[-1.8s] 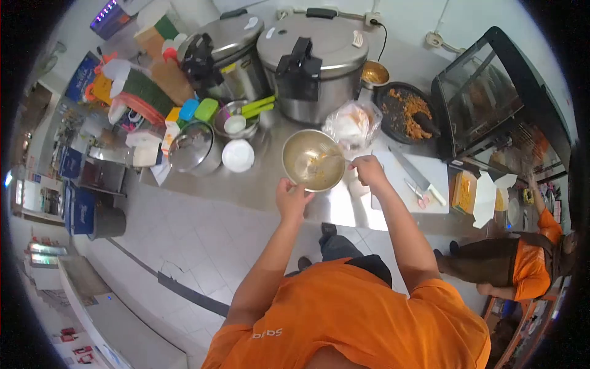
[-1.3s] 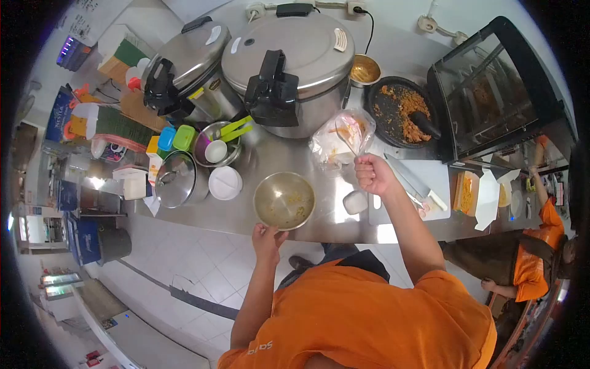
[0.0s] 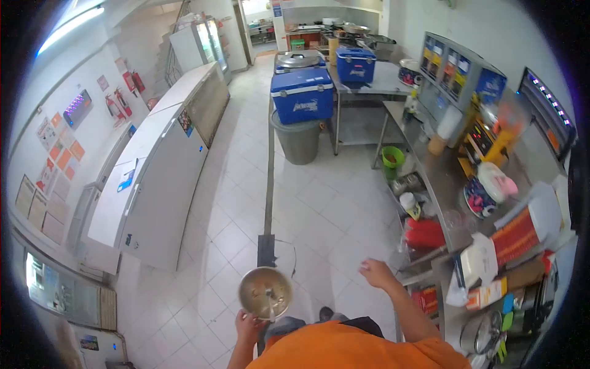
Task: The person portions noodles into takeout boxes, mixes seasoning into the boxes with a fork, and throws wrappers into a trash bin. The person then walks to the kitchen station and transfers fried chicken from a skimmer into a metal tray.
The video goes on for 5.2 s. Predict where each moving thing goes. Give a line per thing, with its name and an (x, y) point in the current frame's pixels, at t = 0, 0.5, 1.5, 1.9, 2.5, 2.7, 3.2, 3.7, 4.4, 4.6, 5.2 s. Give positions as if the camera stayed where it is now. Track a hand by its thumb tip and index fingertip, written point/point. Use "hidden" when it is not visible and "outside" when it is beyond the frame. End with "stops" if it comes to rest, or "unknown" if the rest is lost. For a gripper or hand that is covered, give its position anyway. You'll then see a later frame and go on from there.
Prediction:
steel mixing bowl: (265, 293) (210, 201) (219, 95) (241, 70) (251, 59) (257, 53) (271, 43) (271, 40) (282, 34) (285, 35) (290, 34)
metal fork: (270, 304) (215, 210) (220, 100) (241, 73) (251, 62) (258, 55) (271, 45) (271, 41) (282, 35) (284, 36) (289, 36)
left hand: (257, 314)/(251, 311) (198, 203)/(194, 204) (214, 91)/(213, 92) (235, 65)/(235, 65) (248, 54)/(247, 55) (254, 48)/(253, 48) (267, 38)/(267, 38) (268, 35)/(268, 35) (279, 30)/(279, 30) stops
right hand: (360, 269)/(363, 265) (278, 187)/(282, 186) (241, 72)/(241, 74) (262, 54)/(262, 56) (271, 46)/(272, 47) (282, 55)/(283, 56) (294, 53)/(294, 54) (286, 35)/(285, 36) (291, 30)/(294, 32) (293, 31)/(295, 32) (287, 23)/(289, 23)

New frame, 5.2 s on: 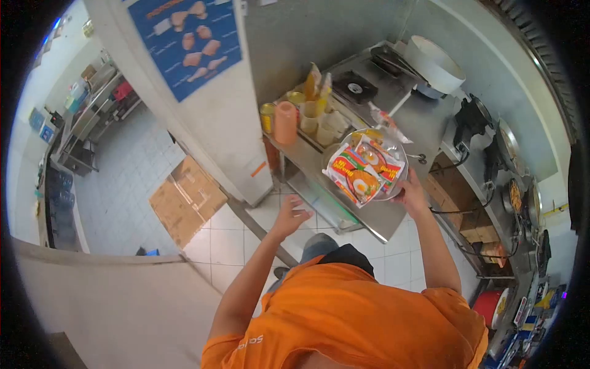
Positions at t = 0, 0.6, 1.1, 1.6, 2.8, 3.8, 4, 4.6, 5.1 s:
steel mixing bowl: (336, 178) (353, 164) stops
metal fork: (339, 193) (355, 180) stops
round metal pot lid: (373, 164) (224, 190) (200, 192) (164, 189) (117, 150) (103, 173) (112, 170) (107, 211) (102, 241)
pile of noodle wrappers: (362, 171) (222, 196) (194, 196) (159, 191) (112, 151) (102, 172) (112, 166) (101, 206) (102, 236)
single noodle wrapper: (389, 124) (389, 124) (364, 148) (383, 150) (318, 200) (123, 91) (110, 86) hidden hidden
left hand: (307, 209)/(297, 195) (201, 201)/(204, 191) (176, 194)/(183, 197) (145, 198)/(154, 198) (105, 163)/(114, 158) (103, 179)/(103, 185) (113, 174)/(114, 186) (112, 210)/(106, 216) (106, 244)/(100, 247)
right hand: (399, 182)/(404, 166) (268, 191)/(274, 186) (364, 153)/(375, 156) (367, 133)/(377, 142) (313, 198)/(324, 199) (139, 107)/(134, 105) (128, 111)/(119, 112) (114, 209)/(109, 213) (115, 239)/(114, 244)

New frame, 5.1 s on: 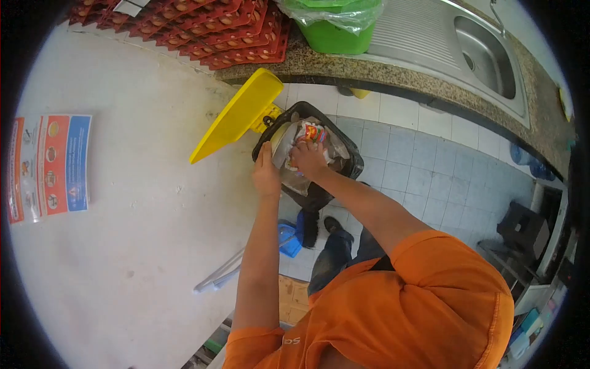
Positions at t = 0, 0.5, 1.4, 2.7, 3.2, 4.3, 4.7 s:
round metal pot lid: (281, 146) (269, 132) outside (146, 360) (135, 356) outside outside
left hand: (270, 156)/(269, 138) (255, 154)/(251, 138) outside (153, 361)/(152, 361) (143, 360)/(144, 357) outside outside
right hand: (296, 161)/(291, 153) (297, 163)/(296, 151) outside outside (101, 352)/(100, 355) (115, 339)/(116, 338) (118, 333)/(119, 331)

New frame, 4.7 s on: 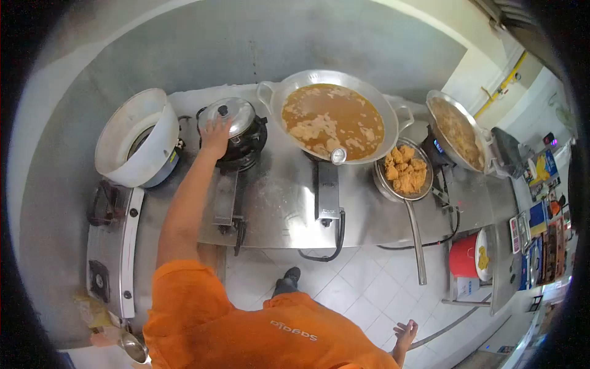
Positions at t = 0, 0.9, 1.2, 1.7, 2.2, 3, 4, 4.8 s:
round metal pot lid: (227, 118) (249, 117) stops
small steel tray: (525, 231) (525, 231) (525, 231) (525, 231) (526, 230) (541, 256) (507, 241) (503, 238)
stained steel tray: hidden hidden hidden hidden hidden (526, 219) (498, 224) (501, 221)
steel tray with crumbs: hidden hidden hidden hidden hidden (531, 244) (531, 244) (526, 230)
left hand: (222, 138)/(229, 119) (501, 274)/(508, 254) (502, 258)/(504, 248) (517, 226)/(517, 223) (521, 220)/(521, 214) (526, 201)/(524, 199) (497, 226)/(496, 227) (505, 227)/(503, 225)
right hand: (411, 322)/(410, 321) (460, 306)/(458, 306) (475, 276)/(474, 275) (513, 261)/(512, 262) (526, 244)/(526, 246) (540, 271)/(539, 272) (514, 253)/(513, 255) (529, 251)/(528, 252)

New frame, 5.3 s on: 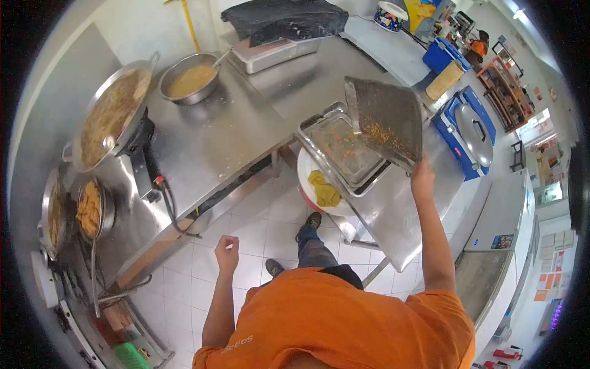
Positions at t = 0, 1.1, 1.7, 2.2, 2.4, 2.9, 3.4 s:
steel tray with crumbs: (385, 123) (92, 299) (129, 342) (122, 285) (150, 266) (225, 148) (260, 89)
long-handled mesh skimmer: (90, 209) (90, 209) (87, 210) (74, 227) (92, 217) (242, 106) (279, 76)
fried chicken pieces: (89, 208) (89, 208) (87, 210) (73, 228) (91, 217) (241, 107) (264, 84)
left hand: (236, 239)/(235, 240) (133, 329)/(134, 329) (153, 361)/(152, 360) (139, 314)/(137, 307) (146, 286)/(147, 279) (211, 170)/(211, 168) (250, 108)/(249, 104)
right hand: (417, 164)/(425, 148) (144, 273)/(142, 269) (88, 259)/(91, 263) (96, 272)/(99, 271) (132, 272)/(136, 269) (281, 166)/(286, 171) (301, 127)/(305, 123)

